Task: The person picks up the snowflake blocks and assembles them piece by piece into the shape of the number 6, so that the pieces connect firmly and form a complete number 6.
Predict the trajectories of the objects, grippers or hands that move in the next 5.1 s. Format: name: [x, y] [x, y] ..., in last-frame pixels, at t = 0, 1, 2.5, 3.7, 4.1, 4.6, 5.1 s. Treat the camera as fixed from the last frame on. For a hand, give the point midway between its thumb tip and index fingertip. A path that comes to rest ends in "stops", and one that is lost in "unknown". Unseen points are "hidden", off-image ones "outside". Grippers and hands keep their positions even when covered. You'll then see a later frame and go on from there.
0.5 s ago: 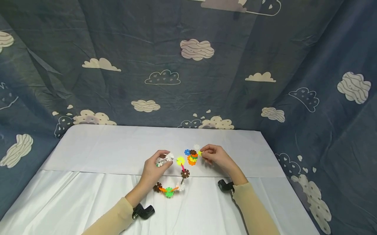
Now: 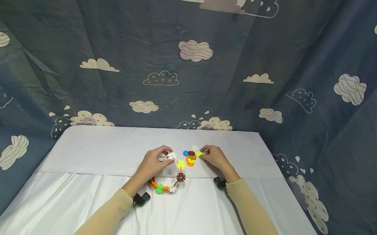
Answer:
multicolored snowflake block assembly: [167, 174] [169, 171] [177, 169] [176, 170] [177, 173] stops
yellow snowflake block: [200, 154] [186, 152] [177, 148] [175, 150] [178, 152] [178, 153] [179, 154]
right hand: [205, 153] [191, 152] [191, 148] [199, 151] [197, 153] [200, 154] [199, 149]

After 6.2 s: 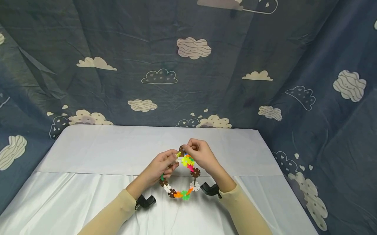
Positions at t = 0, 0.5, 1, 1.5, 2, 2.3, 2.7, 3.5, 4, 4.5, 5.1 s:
multicolored snowflake block assembly: [179, 177] [179, 175] [180, 174] [177, 170] [174, 171] [175, 172] [175, 175] [174, 180] [173, 180] [181, 172] [174, 166]
brown snowflake block: [182, 150] [180, 148] [180, 147] [174, 147] [172, 147] [173, 147] [176, 150] [177, 153] [176, 153] [171, 150] [162, 145]
orange snowflake block: [192, 155] [192, 155] [192, 155] [192, 155] [192, 154] [193, 151] [189, 144] [183, 148] [180, 149] [173, 145] [162, 139]
left hand: [186, 156] [184, 154] [184, 153] [179, 152] [178, 149] [181, 146] [182, 151] [185, 155] [183, 155] [182, 151] [172, 138]
right hand: [190, 150] [189, 149] [188, 149] [208, 140] [197, 155] [199, 151] [194, 145] [189, 149] [186, 150] [190, 142] [198, 153]

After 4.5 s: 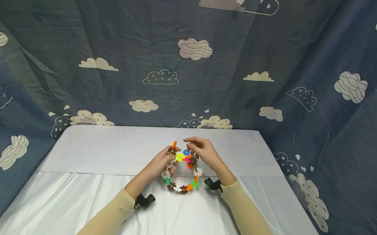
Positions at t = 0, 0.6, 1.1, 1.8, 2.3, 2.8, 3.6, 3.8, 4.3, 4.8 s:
multicolored snowflake block assembly: [182, 172] [175, 167] [175, 169] [180, 181] [181, 183] [179, 183] [181, 180] [180, 176] [176, 172] [174, 173]
yellow snowflake block: hidden hidden [161, 154] hidden hidden hidden hidden [170, 161] [164, 158] [163, 159]
brown snowflake block: [172, 151] [163, 146] [164, 147] [176, 158] [178, 161] [177, 161] [177, 158] [173, 155] [167, 153] [165, 154]
orange snowflake block: [174, 145] [164, 139] [166, 139] [179, 151] [181, 152] [180, 153] [178, 151] [175, 149] [168, 147] [167, 149]
green snowflake block: [194, 159] [194, 159] [194, 155] [188, 143] [185, 146] [183, 148] [181, 146] [178, 143] [170, 141] [166, 142]
left hand: [183, 152] [173, 139] [173, 139] [186, 151] [187, 154] [187, 153] [185, 149] [180, 146] [173, 141] [172, 146]
right hand: [191, 142] [199, 153] [201, 155] [196, 146] [193, 148] [191, 150] [190, 148] [194, 144] [195, 161] [198, 162]

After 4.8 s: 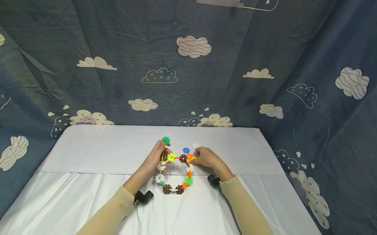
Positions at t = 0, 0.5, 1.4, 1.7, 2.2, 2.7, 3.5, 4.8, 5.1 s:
multicolored snowflake block assembly: [174, 172] [175, 174] [175, 178] [176, 180] [177, 182] [177, 183] [177, 176] [177, 180] [177, 180]
yellow snowflake block: [163, 158] [161, 162] hidden hidden hidden hidden hidden [162, 169] [163, 170]
brown snowflake block: [164, 153] [163, 156] hidden hidden hidden hidden hidden [164, 162] [166, 163]
orange snowflake block: [166, 148] [165, 149] [166, 151] [169, 152] [171, 153] [171, 153] [166, 151] [165, 156] hidden
green snowflake block: [166, 141] [166, 143] [169, 145] [172, 146] [174, 148] [175, 148] [167, 144] [166, 149] [166, 148]
yellow snowflake block: [193, 158] [195, 150] [185, 143] [183, 143] [182, 144] [180, 147] [173, 142] [172, 145] [174, 145]
blue snowflake block: [186, 150] [186, 150] [186, 150] [186, 150] [186, 150] [186, 150] [186, 150] [185, 141] [183, 141]
left hand: [172, 145] [173, 142] [180, 143] [183, 146] [185, 148] [186, 148] [177, 147] stops
right hand: [198, 160] [198, 153] [191, 144] [189, 145] [187, 147] [186, 149] [199, 140] [193, 142] [190, 142]

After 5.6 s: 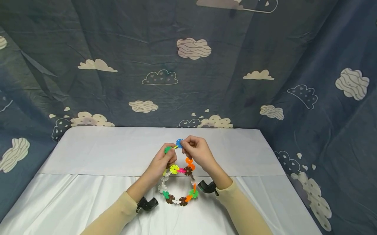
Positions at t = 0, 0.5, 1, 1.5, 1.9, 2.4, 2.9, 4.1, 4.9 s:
green snowflake block: [168, 150] [168, 152] [165, 150] [167, 154] [168, 156] [163, 153] [162, 152] [164, 154] [158, 151]
yellow snowflake block: [176, 148] [175, 149] [172, 147] [170, 149] [172, 151] [168, 149] [168, 148] [168, 152] [165, 149]
blue snowflake block: [180, 144] [179, 145] [177, 143] [174, 144] [175, 145] [173, 145] [172, 144] [173, 146] [169, 143]
white snowflake block: hidden hidden hidden [197, 147] [197, 147] [191, 142] [184, 145] [179, 146] [174, 143]
left hand: [181, 147] [182, 148] [179, 146] [177, 147] [179, 149] [180, 143] [180, 144] [182, 144] [175, 139]
right hand: [187, 145] [186, 147] [194, 137] [203, 142] [202, 147] [195, 144] [191, 147] [186, 148] [194, 152]

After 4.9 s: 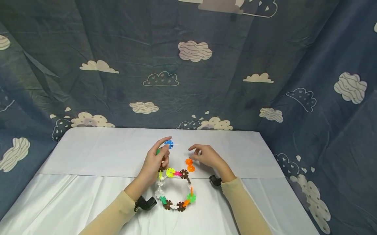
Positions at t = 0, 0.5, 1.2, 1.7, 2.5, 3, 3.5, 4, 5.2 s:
orange snowflake block: [188, 162] [189, 161] [189, 144] [184, 145] [181, 147] [181, 145] [177, 142] stops
orange snowflake block: [191, 168] [191, 168] [191, 168] [191, 168] [191, 168] [191, 168] [191, 168] [190, 168] [189, 141]
right hand: [194, 153] [194, 161] [196, 145] [191, 147] [188, 148] [187, 147] [193, 150] [196, 169] [195, 141]

